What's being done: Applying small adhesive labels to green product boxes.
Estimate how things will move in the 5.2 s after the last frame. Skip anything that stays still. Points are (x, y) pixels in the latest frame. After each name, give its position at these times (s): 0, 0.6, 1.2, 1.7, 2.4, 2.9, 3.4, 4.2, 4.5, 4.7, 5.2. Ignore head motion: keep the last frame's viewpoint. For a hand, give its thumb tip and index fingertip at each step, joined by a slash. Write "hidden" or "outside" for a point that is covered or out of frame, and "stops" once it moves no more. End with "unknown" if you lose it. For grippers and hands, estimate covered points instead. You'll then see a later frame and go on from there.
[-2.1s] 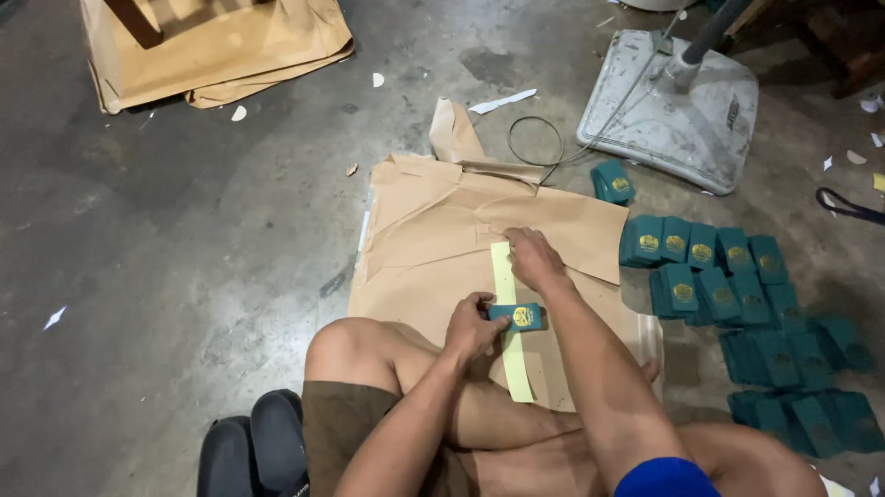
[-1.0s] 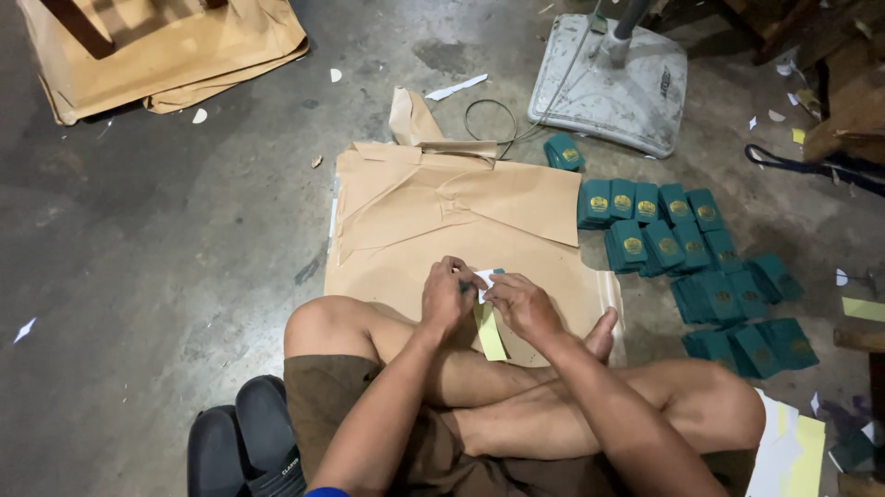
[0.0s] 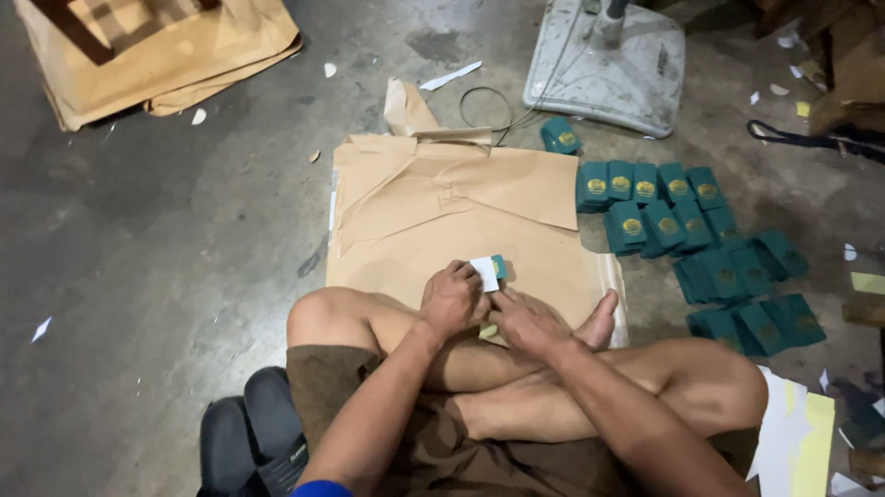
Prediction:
left hand: (483, 298)/(479, 286) (479, 289)/(480, 279) (483, 276)/(479, 270) stops
right hand: (500, 321)/(495, 310) (502, 277)/(504, 270) (494, 274)/(495, 263) (497, 275)/(492, 263) (498, 272)/(495, 265) (494, 272)/(491, 262) (489, 274)/(490, 270) stops

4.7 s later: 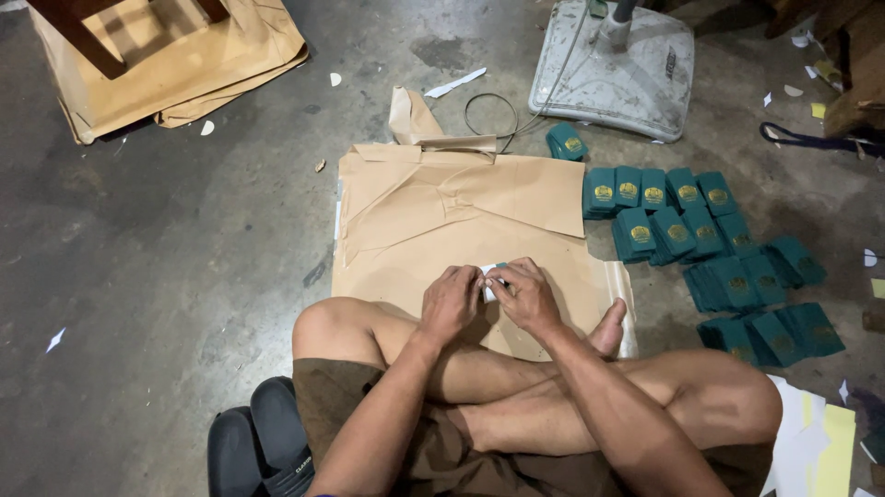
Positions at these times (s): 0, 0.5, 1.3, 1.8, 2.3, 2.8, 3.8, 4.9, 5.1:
white adhesive strip with yellow backing: (488, 282) (489, 283) (478, 262) (483, 279) (487, 288) (489, 294) (475, 255) (486, 306) (485, 310)
left hand: (480, 279)/(477, 277) (478, 279)/(478, 276) (472, 275)/(469, 272) (471, 271)/(467, 267) (473, 302)/(481, 281) (479, 301)/(485, 287) (478, 308)/(486, 298) (469, 303)/(483, 285) (472, 301)/(481, 291)
right hand: (489, 282)/(489, 277) (487, 282)/(487, 277) (497, 295)/(486, 287) (497, 300)/(495, 293) (487, 292)/(492, 281) (491, 298)/(494, 288) (516, 298)/(496, 280) (470, 231)/(470, 228) (482, 252)/(478, 250)

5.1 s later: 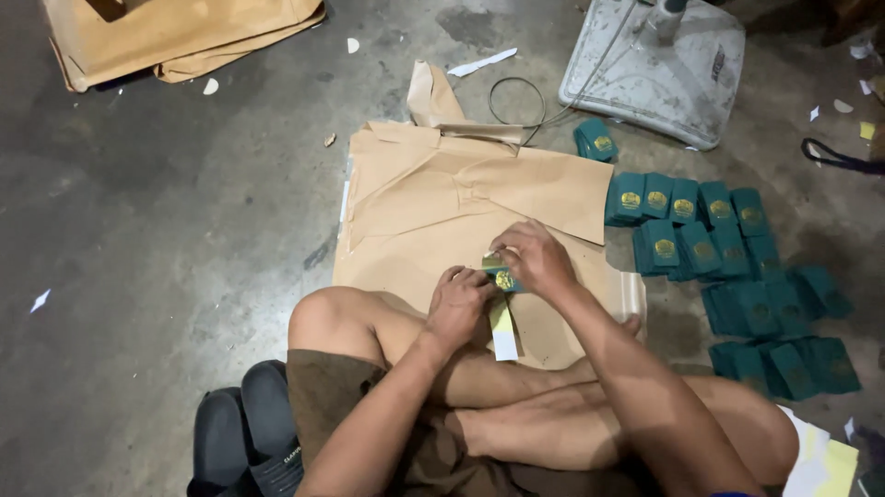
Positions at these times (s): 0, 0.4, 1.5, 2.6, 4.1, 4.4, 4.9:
white adhesive strip with yellow backing: (501, 315) (501, 307) (502, 305) (501, 309) (496, 311) (497, 297) (491, 287)
left hand: (486, 303)/(497, 293) (480, 296)/(490, 287) (483, 304)/(494, 293) (488, 299)/(495, 270) (489, 296)/(486, 275) (491, 298)/(489, 271) (486, 301)/(485, 287)
right hand: (502, 254)/(498, 251) (516, 293)/(507, 290) (506, 293)/(506, 296) (498, 298)/(497, 300) (543, 325)/(517, 307) (513, 335)/(493, 313) (511, 312)/(499, 294)

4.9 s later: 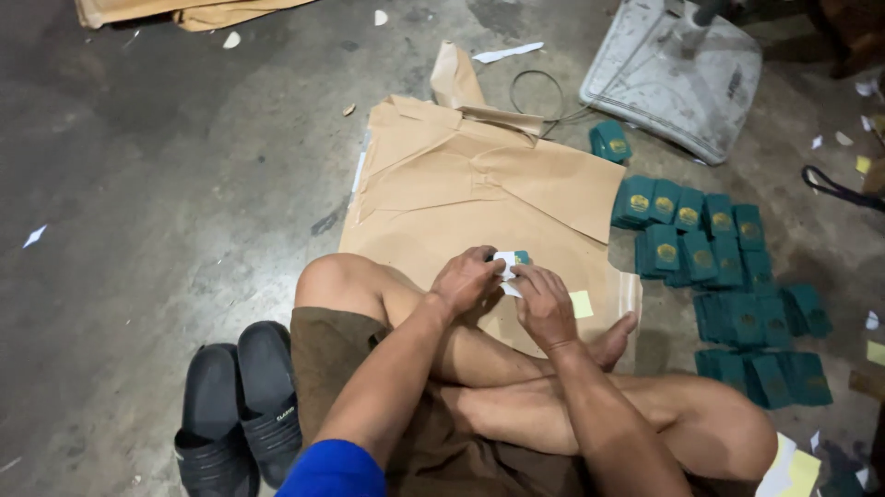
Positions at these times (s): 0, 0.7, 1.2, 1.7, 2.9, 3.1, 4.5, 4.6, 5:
green card stack with gold logo: (509, 264) (509, 266) (508, 265) (508, 263) (506, 260) (507, 262) (532, 253) (525, 251) (523, 250)
white adhesive strip with yellow backing: (506, 268) (507, 268) (505, 262) (508, 262) (506, 257) (505, 259) (525, 253) (518, 249) (512, 252)
left hand: (498, 281)/(499, 268) (497, 288)/(502, 272) (497, 277)/(498, 271) (503, 275)/(497, 252) (504, 278)/(496, 246) (502, 277)/(507, 251) (529, 286)/(523, 223) (516, 279)/(512, 226) (524, 273)/(519, 228)
right hand: (523, 294)/(514, 274) (521, 281)/(512, 270) (517, 281)/(520, 255) (516, 261)/(517, 251) (509, 257)/(535, 239) (511, 258)/(540, 240) (525, 279)/(544, 233) (521, 278)/(540, 230) (546, 276)/(532, 221)

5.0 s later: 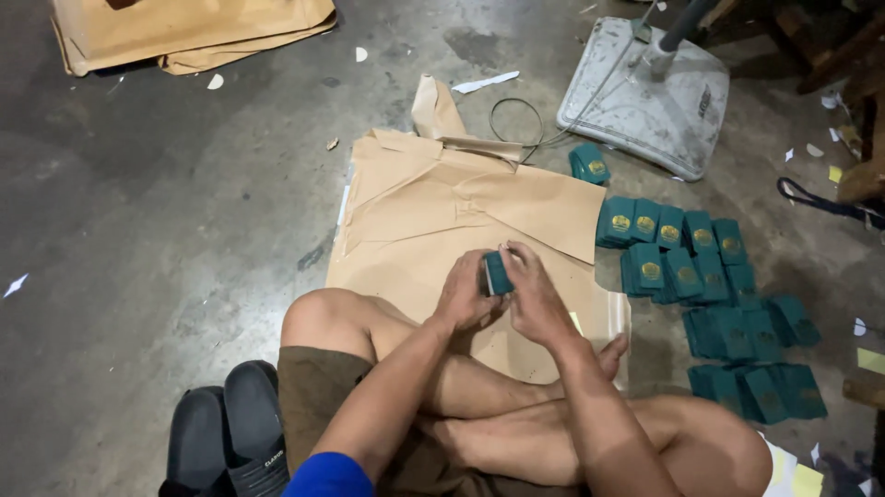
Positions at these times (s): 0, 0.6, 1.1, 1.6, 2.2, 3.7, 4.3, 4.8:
green card stack with gold logo: (496, 273) (490, 283) (498, 289) (500, 282) (495, 297) (732, 166) stops
white adhesive strip with yellow backing: (487, 276) (486, 284) (499, 289) (500, 283) (497, 297) (737, 156) stops
left hand: (501, 295)/(491, 252) (496, 304)/(485, 260) (490, 311)/(492, 270) (488, 297)/(495, 278) (483, 291)/(495, 282) (531, 291)/(516, 278) stops
right hand: (521, 296)/(502, 245) (507, 306)/(496, 250) (505, 314)/(503, 265) (519, 295)/(516, 261) (513, 305)/(513, 299) (738, 166)/(721, 187) (736, 172)/(727, 176) (698, 175)/(737, 178)

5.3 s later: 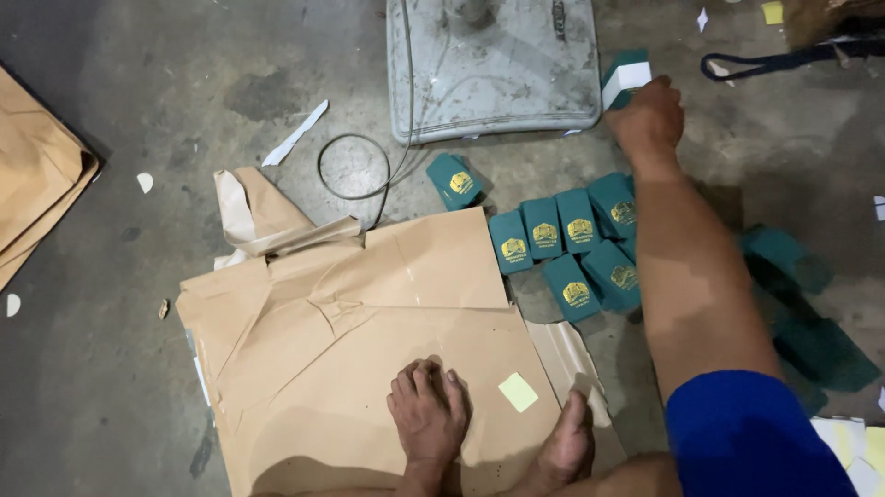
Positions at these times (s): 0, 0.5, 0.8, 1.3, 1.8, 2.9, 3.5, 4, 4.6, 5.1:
dark blue looped strap: (788, 61) (788, 61) (788, 61) outside (877, 84) stops
white adhesive strip with yellow backing: outside outside outside outside outside hidden (335, 436) (320, 430) (372, 398) (370, 396)
left hand: (451, 375)/(432, 364) (447, 376)/(426, 362) (445, 374)/(425, 362) (449, 369)/(427, 355) (454, 402)/(440, 385) outside (347, 414)/(360, 419) (352, 416)/(355, 413) (384, 422)/(362, 384) (399, 438)/(388, 410)
right hand: (604, 115)/(660, 85) (701, 70)/(716, 65) (708, 115)/(681, 76) outside outside unknown

